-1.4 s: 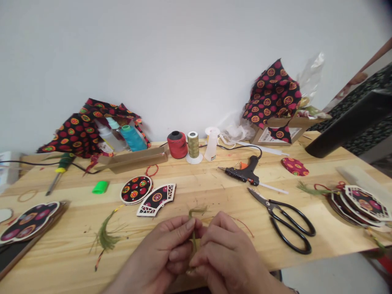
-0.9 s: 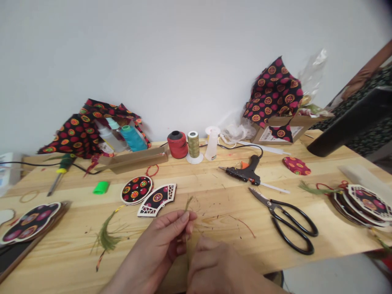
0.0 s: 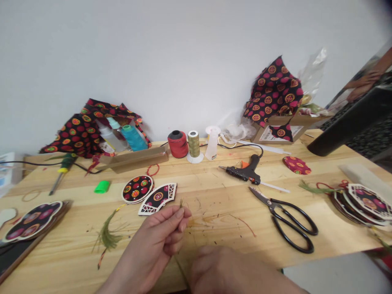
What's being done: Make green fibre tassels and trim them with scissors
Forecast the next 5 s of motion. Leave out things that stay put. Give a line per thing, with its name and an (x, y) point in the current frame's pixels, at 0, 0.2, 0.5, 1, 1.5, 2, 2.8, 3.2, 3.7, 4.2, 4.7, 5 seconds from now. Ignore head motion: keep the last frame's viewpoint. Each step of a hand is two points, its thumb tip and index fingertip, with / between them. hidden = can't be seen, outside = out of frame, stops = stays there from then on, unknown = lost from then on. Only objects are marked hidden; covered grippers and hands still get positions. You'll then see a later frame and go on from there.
green fibre bundle: (178, 255) (175, 244) (173, 246) (176, 244) (185, 215) (193, 225) (193, 225) (193, 223) (172, 249) stops
black-handled scissors: (279, 212) (279, 212) (278, 211) (243, 226) (238, 248) (228, 243) (227, 242) (227, 239) (255, 247) (273, 215) (274, 218) (274, 218)
left hand: (189, 212)/(190, 216) (182, 210)/(183, 213) (181, 211)/(185, 215) (190, 214)/(195, 221) (189, 219)/(188, 235) (198, 226)/(201, 241) (197, 227)/(202, 240) (196, 227)/(200, 240) (176, 214)/(179, 218) (171, 211)/(174, 215) (175, 213)/(179, 220) (175, 211)/(178, 218)
right hand: outside (234, 247)/(235, 258) (294, 222)/(290, 222) (262, 246)/(248, 233) (242, 287)/(239, 266) (231, 280)/(232, 266) (229, 267)/(230, 270) (227, 268)/(233, 270) (267, 265)/(271, 269) (280, 221)/(279, 218) (211, 239)/(217, 245) (208, 242)/(214, 245)

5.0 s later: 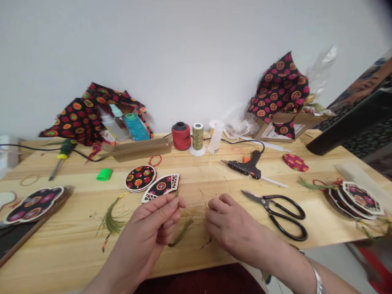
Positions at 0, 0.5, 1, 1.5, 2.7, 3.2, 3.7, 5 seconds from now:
green fibre bundle: (179, 232) (184, 221) (194, 196) (195, 197) (199, 214) (201, 205) (201, 205) (212, 196)
left hand: (181, 199)/(184, 205) (190, 193)/(197, 200) (199, 194)/(203, 207) (200, 196)/(198, 214) (200, 205)/(208, 214) (203, 205)/(210, 217) (204, 204)/(207, 221) (206, 206)/(208, 225)
right hand: (210, 230)/(215, 232) (201, 207)/(206, 218) (202, 194)/(201, 204) (200, 194)/(201, 204) (202, 199)/(208, 206) (204, 192)/(203, 196) (203, 205)/(202, 193) (227, 169)/(231, 179)

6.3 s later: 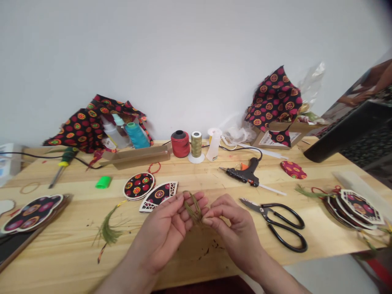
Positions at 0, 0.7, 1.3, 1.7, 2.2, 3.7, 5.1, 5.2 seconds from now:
green fibre bundle: (194, 207) (219, 204) (208, 214) (212, 206) (213, 200) (195, 239) (194, 233) (195, 234)
left hand: (186, 197)/(190, 195) (192, 208)/(196, 195) (213, 214)/(217, 198) (205, 213)/(210, 218) (199, 212)/(203, 223) (201, 208)/(204, 213) (204, 212)/(208, 224) (206, 216)/(209, 230)
right hand: (206, 217)/(204, 222) (234, 181)/(234, 189) (210, 202)/(212, 213) (223, 191)/(226, 200) (235, 176)/(235, 184) (192, 272)/(198, 278) (219, 201)/(211, 180) (210, 208)/(202, 189)

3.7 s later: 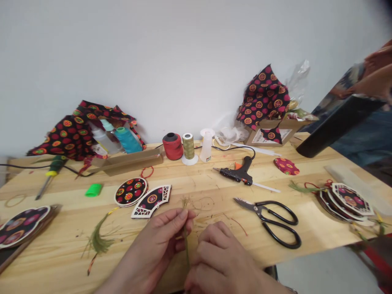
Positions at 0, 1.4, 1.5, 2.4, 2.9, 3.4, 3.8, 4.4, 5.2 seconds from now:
green fibre bundle: (186, 243) (184, 238) (184, 239) (183, 235) (176, 247) (185, 248) (182, 247) (174, 237) (172, 243)
left hand: (192, 212)/(195, 216) (194, 216)/(199, 228) (196, 220)/(200, 233) (193, 217)/(195, 228) (186, 212)/(188, 221) (197, 222)/(201, 234) (194, 223)/(199, 234) (183, 209)/(188, 219) (180, 204)/(181, 216)
right hand: (182, 279)/(189, 284) (210, 203)/(202, 183) (200, 211)/(193, 192) (189, 213)/(193, 219) (204, 213)/(199, 212) (201, 206)/(195, 215) (196, 210)/(193, 217) (194, 213)/(187, 219) (198, 227)/(189, 235)

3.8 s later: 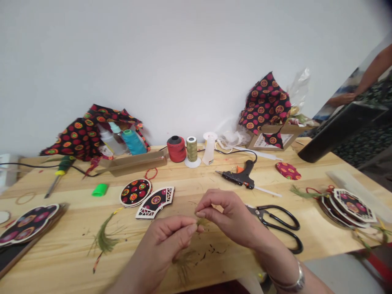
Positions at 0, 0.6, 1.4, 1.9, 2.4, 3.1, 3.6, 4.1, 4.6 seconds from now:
green fibre bundle: (187, 247) (179, 237) (177, 242) (189, 262) (180, 241) (182, 243) (188, 252) (181, 244) (185, 252)
left hand: (198, 223)/(203, 235) (187, 210)/(192, 220) (185, 205)/(185, 217) (200, 244)/(203, 260) (187, 218)/(191, 227) (188, 216)/(192, 223) (198, 228)/(205, 241) (187, 218)/(191, 221) (196, 224)/(201, 237)
right hand: (199, 212)/(197, 218) (198, 214)/(191, 220) (202, 227)/(193, 235) (197, 220)/(193, 226) (199, 223)/(195, 230) (198, 231)/(192, 238) (202, 227)/(196, 235) (199, 227)/(195, 235) (202, 218)/(195, 227)

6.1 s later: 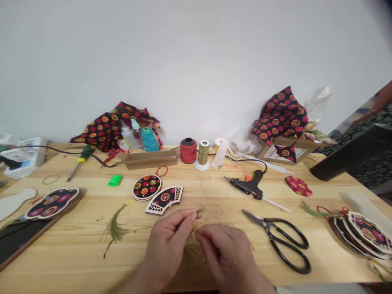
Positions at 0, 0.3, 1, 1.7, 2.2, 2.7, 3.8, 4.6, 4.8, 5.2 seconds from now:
green fibre bundle: (192, 238) (195, 243) (193, 240) (194, 242) (196, 256) (193, 238) (195, 249) (192, 236) stops
left hand: (196, 215)/(201, 212) (203, 219)/(209, 224) (195, 219)/(201, 218) (196, 221)/(202, 218) (206, 232)/(216, 237) (195, 221)/(200, 229) (201, 228)/(209, 240) (195, 219)/(199, 225) (194, 219)/(198, 229) (196, 218)/(198, 230)
right hand: (203, 234)/(197, 241) (208, 240)/(205, 247) (208, 226)/(203, 234) (204, 235)/(198, 242) (207, 223)/(203, 229) (207, 222)/(203, 229) (208, 239)/(205, 245) (204, 222)/(197, 222) (205, 224)/(198, 216) (208, 223)/(203, 229)

